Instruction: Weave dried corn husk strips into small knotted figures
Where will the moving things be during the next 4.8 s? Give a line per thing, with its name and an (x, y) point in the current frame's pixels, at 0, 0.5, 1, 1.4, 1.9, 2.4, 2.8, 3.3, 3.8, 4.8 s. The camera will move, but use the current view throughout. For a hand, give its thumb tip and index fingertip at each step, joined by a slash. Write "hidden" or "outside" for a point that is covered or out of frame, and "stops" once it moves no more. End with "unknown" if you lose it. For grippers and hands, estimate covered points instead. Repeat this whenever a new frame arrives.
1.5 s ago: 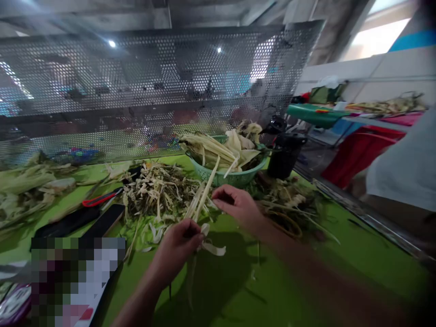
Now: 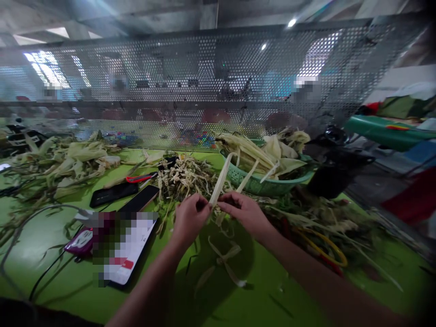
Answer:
wide pale corn husk strip: (220, 183) (229, 183) (224, 194) (227, 193) (226, 201) (212, 186) (194, 177) (202, 181) (208, 180) (201, 184)
left hand: (209, 205)/(207, 207) (215, 201)/(211, 209) (212, 201)/(211, 208) (206, 200)/(205, 190) (216, 217)/(213, 222) (200, 203)/(196, 208) (200, 194)/(199, 199) (212, 201)/(212, 202) (220, 204)/(220, 204) (216, 206)/(215, 207)
right hand: (220, 204)/(220, 204) (224, 196)/(219, 206) (225, 198)/(226, 204) (228, 194)/(227, 199) (233, 190)/(233, 192) (245, 181)/(243, 187) (221, 205)/(217, 199) (214, 213)/(213, 214) (219, 208)/(221, 207) (218, 209)/(219, 211)

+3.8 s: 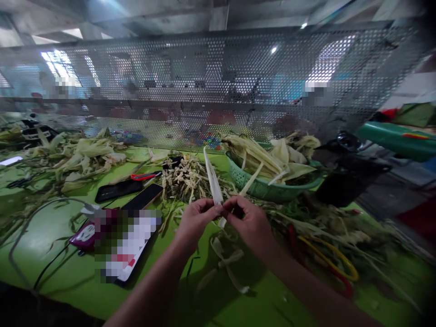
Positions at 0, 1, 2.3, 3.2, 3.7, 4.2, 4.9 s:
wide pale corn husk strip: (213, 182) (206, 186) (210, 184) (213, 184) (222, 181) (213, 189) (217, 183)
left hand: (225, 207)/(224, 206) (220, 208)/(219, 209) (221, 211)/(221, 210) (219, 211)/(215, 212) (225, 211)/(221, 217) (219, 210)/(214, 214) (221, 210)/(220, 215)

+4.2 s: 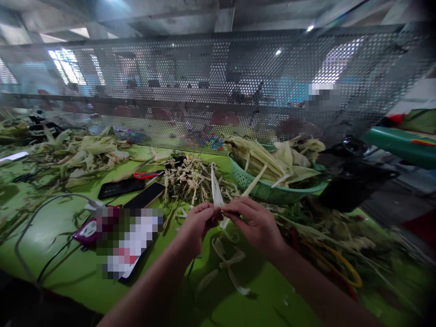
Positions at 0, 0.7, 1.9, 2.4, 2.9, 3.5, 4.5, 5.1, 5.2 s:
wide pale corn husk strip: (216, 189) (220, 184) (218, 187) (222, 187) (216, 189) (232, 195) (227, 209) (227, 203) (226, 203)
left hand: (222, 210)/(217, 215) (224, 211)/(222, 216) (219, 213)/(218, 216) (222, 212)/(220, 214) (219, 211)/(215, 214) (226, 211)/(224, 212) (225, 210)/(216, 204) (217, 206)/(211, 202) (216, 205)/(209, 201)
right hand: (228, 213)/(221, 211) (228, 210)/(228, 210) (227, 213)/(223, 211) (227, 209)/(228, 212) (226, 213)/(222, 211) (228, 209)/(233, 207) (231, 224)/(229, 209) outside/(345, 305) outside/(359, 303)

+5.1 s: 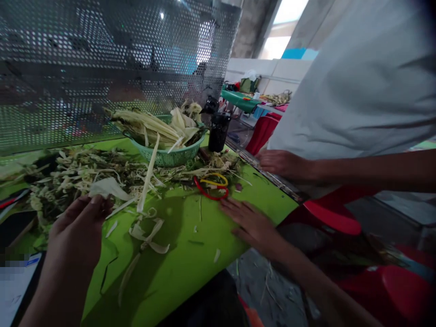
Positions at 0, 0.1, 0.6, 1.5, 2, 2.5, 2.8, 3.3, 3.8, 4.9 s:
wide pale corn husk strip: (109, 189) (111, 189) (118, 187) (135, 186) (137, 181) (151, 185) (152, 198) (167, 190) stops
red and yellow scissors: (208, 185) (208, 185) (208, 185) (207, 185) (181, 202) (162, 205) (159, 207) (175, 195) (191, 183) (191, 183)
left hand: (105, 197)/(99, 196) (104, 196)/(98, 196) (104, 194)/(104, 197) (111, 193)/(116, 198) (114, 193)/(119, 198) (123, 193)/(128, 198) (124, 192)/(128, 198) (114, 192)/(118, 199) (116, 195)/(119, 196) (139, 221)/(139, 214)
right hand: (229, 229)/(220, 206) (234, 221)/(225, 199) (207, 210)/(197, 204) (206, 185)/(198, 174) (181, 214)/(174, 187) (161, 212)/(155, 195) (158, 210)/(150, 201) unknown

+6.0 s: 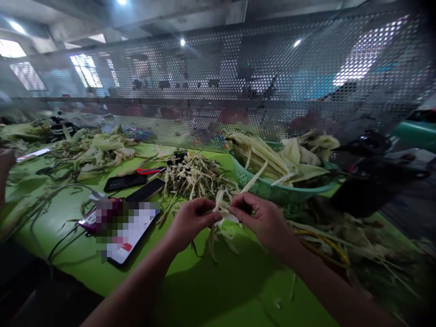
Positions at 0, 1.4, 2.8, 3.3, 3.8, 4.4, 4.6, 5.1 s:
knotted corn husk figure: (218, 221) (220, 221) (216, 219) (214, 220) (218, 220) (210, 218) (208, 216) (203, 208)
left hand: (224, 216)/(220, 212) (226, 212)/(225, 215) (223, 211)/(221, 212) (223, 212)/(222, 212) (225, 215)/(223, 212) (216, 207)/(212, 206) (214, 205)/(211, 205) (205, 199)/(204, 198)
right hand: (230, 207)/(233, 210) (227, 213)/(228, 218) (225, 210)/(226, 212) (224, 212)/(227, 213) (228, 214)/(227, 214) (306, 225)/(287, 221) (291, 219)/(289, 220) (307, 153)/(307, 154)

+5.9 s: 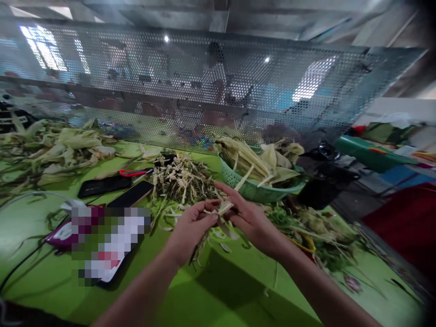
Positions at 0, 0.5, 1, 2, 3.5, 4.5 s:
knotted corn husk figure: (210, 221) (209, 220) (220, 233) (212, 225) (207, 219) (216, 217)
thin husk tying strand: (223, 210) (220, 212) (224, 217) (220, 217) (213, 212) (220, 209)
left hand: (221, 215)/(220, 214) (212, 210)/(211, 212) (227, 231)/(225, 228) (220, 222)/(217, 219) (206, 213)/(210, 213) (209, 223)/(218, 207)
right hand: (228, 210)/(217, 183) (235, 215)/(231, 217) (228, 214)/(227, 216) (224, 213)/(224, 216) (220, 216)/(213, 217) (223, 209)/(222, 210)

